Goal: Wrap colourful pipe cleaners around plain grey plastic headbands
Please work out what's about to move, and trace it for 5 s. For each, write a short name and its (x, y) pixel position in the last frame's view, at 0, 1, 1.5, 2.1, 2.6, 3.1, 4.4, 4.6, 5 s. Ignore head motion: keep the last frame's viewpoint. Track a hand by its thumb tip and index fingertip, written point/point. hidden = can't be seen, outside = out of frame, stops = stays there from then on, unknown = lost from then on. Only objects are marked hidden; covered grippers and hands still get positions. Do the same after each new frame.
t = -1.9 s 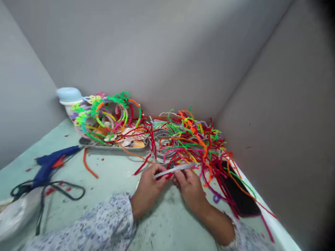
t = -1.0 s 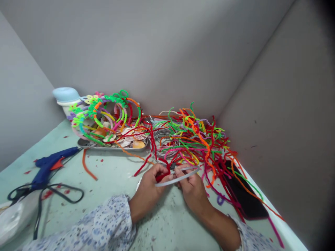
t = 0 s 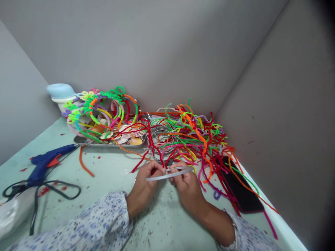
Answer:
grey plastic headband: (170, 176) (168, 187) (169, 167) (178, 178) (174, 183) (175, 200) (170, 235) (162, 208) (156, 143)
red pipe cleaner: (165, 167) (166, 166) (165, 163) (160, 172) (158, 171) (158, 173) (168, 164) (169, 171) (171, 174)
left hand: (165, 169)/(164, 174) (165, 167)/(162, 176) (166, 169)/(163, 175) (168, 172)/(169, 171) (167, 170)/(169, 168) (168, 171)/(171, 169) (166, 169)/(168, 171) (166, 167)/(166, 169) (168, 165)/(168, 163)
right hand: (173, 168)/(171, 172) (173, 171)/(170, 174) (174, 167)/(172, 174) (175, 164)/(176, 174) (176, 165)/(174, 170) (178, 167)/(175, 169) (175, 175)/(175, 166) (175, 175)/(174, 158) (180, 168)/(172, 162)

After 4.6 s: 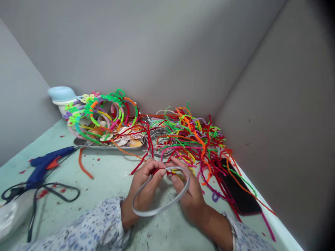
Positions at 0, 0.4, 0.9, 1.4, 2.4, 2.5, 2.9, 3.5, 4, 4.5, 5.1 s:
grey plastic headband: (161, 210) (156, 145) (163, 154) (162, 151) (163, 161) (164, 161) (169, 159) (171, 160) (170, 162) (170, 171) (170, 179)
red pipe cleaner: (167, 173) (170, 176) (173, 180) (172, 181) (171, 186) (171, 186) (169, 180) (168, 179) (168, 176) (160, 172) (163, 172)
left hand: (165, 169)/(165, 171) (167, 167)/(167, 165) (171, 173)/(170, 175) (169, 170)/(166, 180) (167, 174)/(168, 182) (167, 174)/(169, 182) (167, 183)/(170, 181) (164, 178)/(166, 175) (164, 175)/(166, 175) (166, 173)/(163, 175) (168, 175)/(163, 175)
right hand: (173, 177)/(172, 160) (178, 170)/(171, 164) (175, 167)/(171, 168) (175, 167)/(170, 171) (178, 166)/(175, 170) (178, 166)/(175, 170) (179, 164)/(178, 172) (177, 164)/(176, 166) (176, 166)/(175, 167) (176, 168)/(173, 169) (171, 171)/(172, 166)

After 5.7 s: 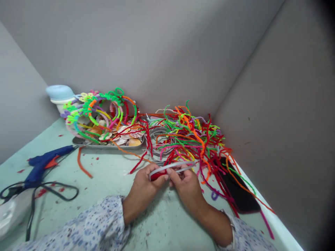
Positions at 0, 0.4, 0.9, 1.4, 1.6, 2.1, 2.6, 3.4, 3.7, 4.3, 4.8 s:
grey plastic headband: (172, 165) (171, 168) (166, 172) (164, 181) (167, 169) (164, 193) (167, 159) (170, 178) (169, 180) (168, 183) (169, 194)
red pipe cleaner: (160, 174) (165, 165) (164, 167) (164, 166) (164, 166) (164, 166) (159, 164) (156, 173) stops
left hand: (168, 175)/(166, 177) (165, 171)/(164, 175) (162, 171)/(161, 175) (160, 170)/(160, 176) (163, 171)/(160, 176) (161, 169)/(157, 177) (162, 167)/(162, 167) (166, 172)/(167, 170) stops
right hand: (168, 168)/(169, 168) (172, 167)/(172, 165) (174, 168)/(169, 170) (173, 172)/(168, 170) (174, 169)/(169, 171) (172, 174)/(167, 171) (174, 167)/(171, 168) (176, 167)/(173, 168) (177, 168)/(173, 169) (176, 171)/(174, 169) (179, 171)/(174, 167)

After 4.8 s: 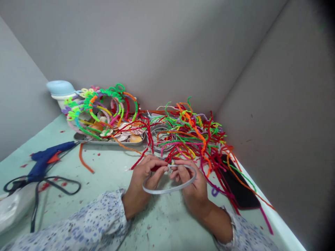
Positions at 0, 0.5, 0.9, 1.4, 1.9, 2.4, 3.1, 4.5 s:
grey plastic headband: (170, 190) (169, 176) (168, 169) (165, 162) (165, 157) (165, 160) (168, 159) (174, 126)
red pipe cleaner: (157, 168) (157, 170) (172, 174) (172, 175) (172, 175) (170, 175) (166, 171) (170, 162)
left hand: (166, 168)/(168, 166) (168, 168)/(169, 170) (168, 167)/(169, 171) (168, 167)/(168, 172) (168, 168)/(166, 174) (169, 167)/(164, 175) (166, 172)/(167, 174) (164, 160)/(166, 160)
right hand: (181, 167)/(176, 163) (181, 167)/(176, 164) (180, 165)/(174, 162) (179, 164)/(173, 165) (178, 162)/(172, 162) (177, 161)/(171, 161) (176, 159)/(171, 162) (185, 156)/(179, 161)

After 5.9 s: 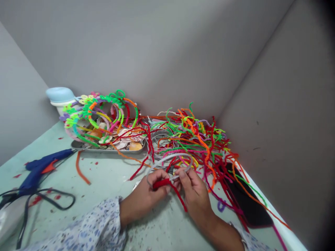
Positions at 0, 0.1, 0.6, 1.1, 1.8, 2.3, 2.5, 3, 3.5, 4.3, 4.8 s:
grey plastic headband: (170, 156) (168, 165) (169, 155) (167, 162) (168, 174) (167, 175) (166, 175) (164, 186) (166, 157) (167, 164) (167, 173)
red pipe cleaner: (169, 182) (168, 183) (166, 180) (165, 178) (167, 170) (167, 170) (166, 169) (165, 173) (155, 181) stops
left hand: (172, 187)/(170, 187) (172, 187)/(170, 186) (167, 183)/(168, 181) (169, 180)/(166, 182) (169, 179)/(163, 180) (165, 178)/(162, 183) (164, 178)/(162, 183) (166, 175)/(162, 184) (166, 178)/(167, 177) (168, 178)/(169, 177) (168, 178)/(170, 177)
right hand: (181, 172)/(175, 176) (181, 172)/(174, 176) (179, 172)/(173, 175) (178, 173)/(173, 175) (178, 176)/(173, 181) (178, 176)/(173, 185) (177, 179)/(172, 185) (177, 182)/(170, 180) (179, 172)/(174, 175) (179, 175)/(174, 175) (180, 176)/(175, 180)

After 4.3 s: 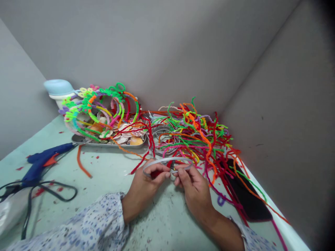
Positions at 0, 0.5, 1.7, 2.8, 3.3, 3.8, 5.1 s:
grey plastic headband: (167, 159) (168, 167) (168, 167) (166, 162) (166, 163) (166, 162) (171, 170)
red pipe cleaner: (156, 174) (156, 173) (170, 178) (170, 183) (170, 185) (170, 186) (171, 180)
left hand: (169, 172)/(170, 172) (169, 172)/(171, 171) (168, 172)/(170, 174) (168, 173)/(166, 180) (169, 173)/(167, 181) (168, 172)/(165, 181) (167, 176)/(167, 178)

